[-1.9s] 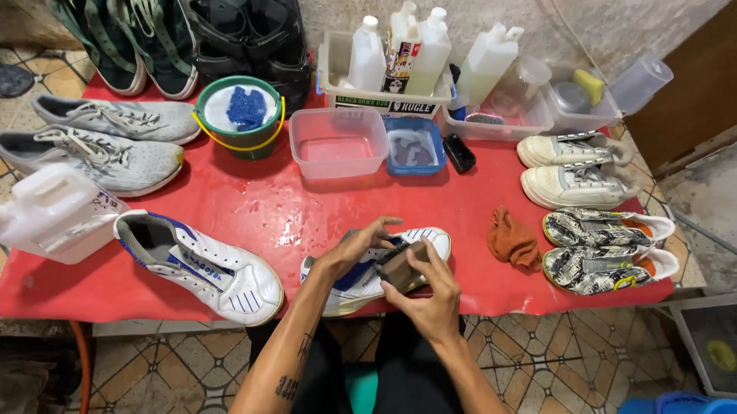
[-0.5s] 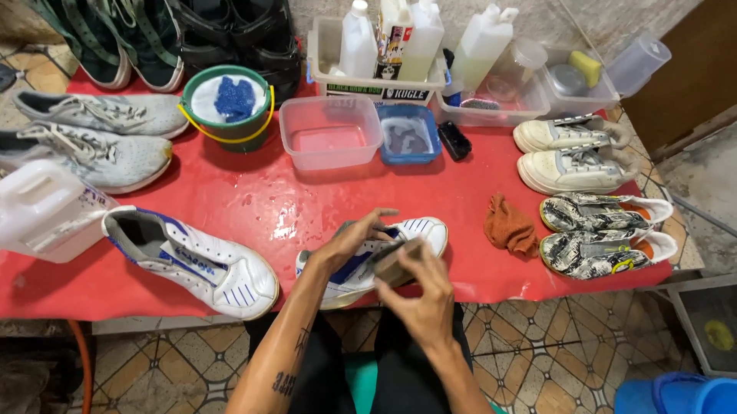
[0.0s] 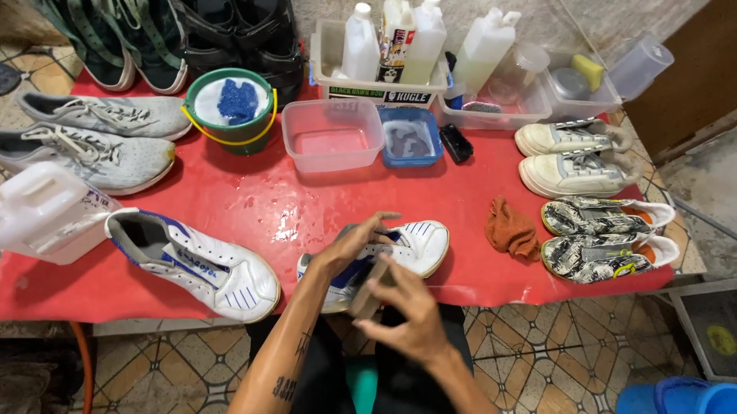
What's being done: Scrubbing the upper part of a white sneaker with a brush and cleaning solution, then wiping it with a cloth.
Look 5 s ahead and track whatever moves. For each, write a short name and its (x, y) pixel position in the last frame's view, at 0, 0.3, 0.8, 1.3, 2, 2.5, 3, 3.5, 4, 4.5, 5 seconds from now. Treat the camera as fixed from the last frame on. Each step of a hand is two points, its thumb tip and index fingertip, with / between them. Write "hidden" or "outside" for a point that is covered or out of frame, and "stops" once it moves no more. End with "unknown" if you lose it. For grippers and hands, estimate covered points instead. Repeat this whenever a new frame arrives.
wooden scrub brush: (371, 287) (374, 284) (373, 284) (396, 264) (365, 292) (382, 279) (422, 266) (423, 271) (398, 287) (407, 283) (419, 262)
right hand: (362, 323)/(365, 286) (368, 321)/(370, 282) (365, 323)/(368, 282) (376, 296)/(390, 260) (351, 325)/(362, 289) (362, 311)/(376, 280) (402, 287)/(419, 257) (403, 296)/(422, 269) (385, 319)/(396, 285) (391, 308)/(400, 283) (402, 288)/(420, 260)

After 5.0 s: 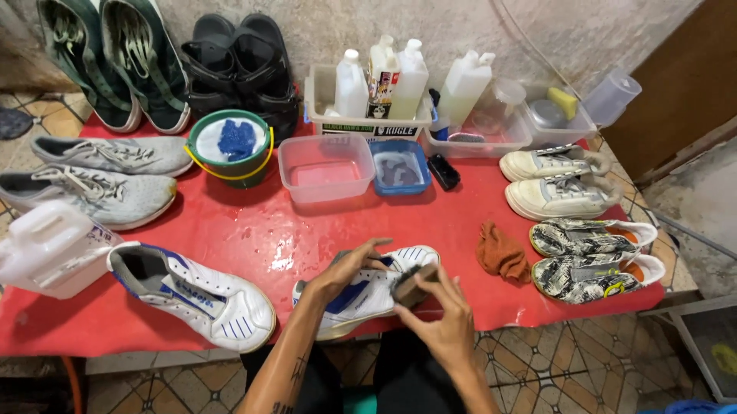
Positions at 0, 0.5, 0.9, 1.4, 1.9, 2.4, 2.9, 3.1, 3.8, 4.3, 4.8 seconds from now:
wooden scrub brush: (413, 284) (380, 305) (395, 286) (389, 293) (363, 314) (368, 310) (457, 231) (454, 231) (465, 233) stops
orange cloth: (502, 253) (502, 253) (502, 253) (502, 253) (502, 253) (502, 253) (502, 253) (502, 253) (482, 265) (410, 266) (386, 288)
right hand: (398, 311)/(414, 283) (373, 347)/(377, 304) (381, 312)/(395, 280) (374, 328)/(384, 300) (363, 358)/(361, 317) (351, 343)/(364, 308) (440, 243)/(468, 221) (438, 245)/(463, 222) (531, 263)/(507, 250) (411, 293)/(412, 268) (398, 313)/(386, 301)

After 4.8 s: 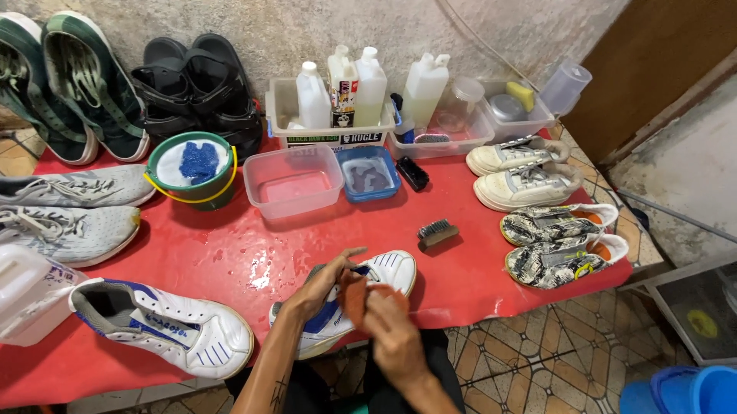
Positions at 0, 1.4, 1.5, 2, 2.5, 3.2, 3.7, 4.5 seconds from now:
orange cloth: (363, 299) (319, 336) (321, 332) (366, 298) (346, 321) (360, 298) (392, 299) (354, 326)
right hand: (377, 322)/(363, 312) (309, 370)/(304, 362) (325, 366)/(316, 354) (397, 311)/(387, 286) (375, 330)/(354, 310) (384, 305)/(372, 281) (418, 293)/(398, 282) (376, 331)/(356, 313)

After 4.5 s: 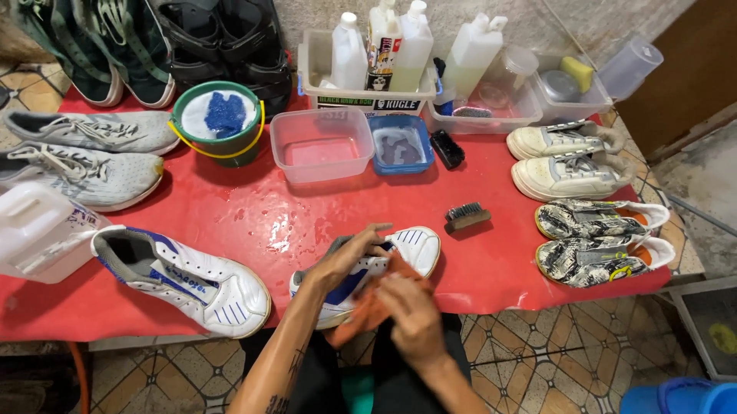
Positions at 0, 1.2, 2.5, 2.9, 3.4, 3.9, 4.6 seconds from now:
orange cloth: (374, 301) (378, 295) (384, 281) (476, 271) (506, 262) stops
left hand: (376, 236)/(393, 229) (373, 231)/(391, 228) (374, 229)/(388, 224) (371, 229)/(388, 226) (368, 226)/(386, 226) (366, 269)/(365, 237) (334, 322)/(303, 266)
right hand: (395, 309)/(378, 288) (394, 303)/(378, 282) (397, 302)/(391, 279) (503, 275)/(507, 250) (393, 301)/(403, 255) (374, 289)/(379, 254) (378, 307)/(382, 259)

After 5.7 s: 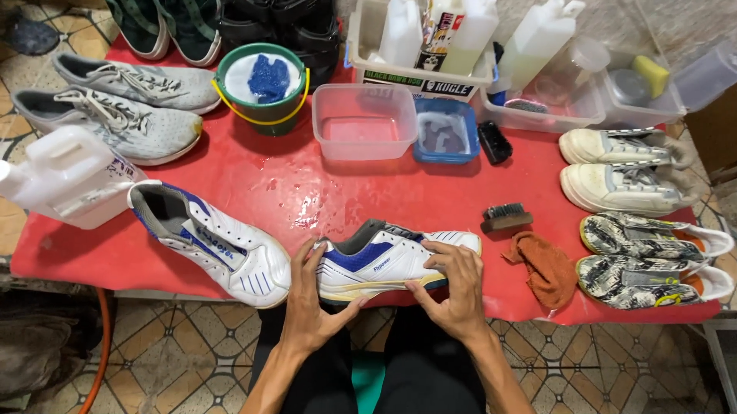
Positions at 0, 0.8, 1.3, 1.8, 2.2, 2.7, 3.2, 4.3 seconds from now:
wooden scrub brush: (507, 217) (507, 217) (507, 217) (507, 217) (507, 214) (481, 147) (448, 133) (477, 101)
left hand: (365, 300)/(325, 243) (365, 294)/(337, 242) (366, 296)/(340, 243) (366, 293)/(342, 240) (369, 296)/(346, 242) (368, 294)/(341, 239) (370, 300)/(343, 245) unknown
right hand: (407, 283)/(426, 266) (404, 280)/(423, 251) (407, 282)/(420, 258) (416, 279)/(430, 255) (483, 230)/(522, 214) (467, 165)/(488, 133) (440, 150)/(448, 118) (460, 121)/(489, 89)

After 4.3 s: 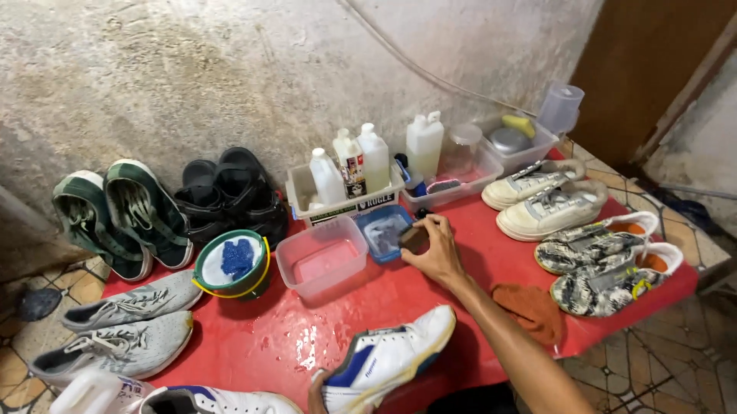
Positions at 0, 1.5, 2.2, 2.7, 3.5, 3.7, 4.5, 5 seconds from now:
white and blue sneaker: hidden (402, 375) (412, 373) (412, 371) (414, 376) (415, 378) (413, 379) (409, 360)
wooden scrub brush: (413, 238) (417, 368) (406, 379) (398, 390) (408, 390) (426, 369) (423, 372) (407, 392)
right hand: (406, 255)/(418, 228) (392, 399)/(408, 359) (385, 413)/(397, 370) outside/(398, 377) outside/(413, 377) (407, 411)/(416, 365) (401, 412)/(412, 370) outside/(408, 382)

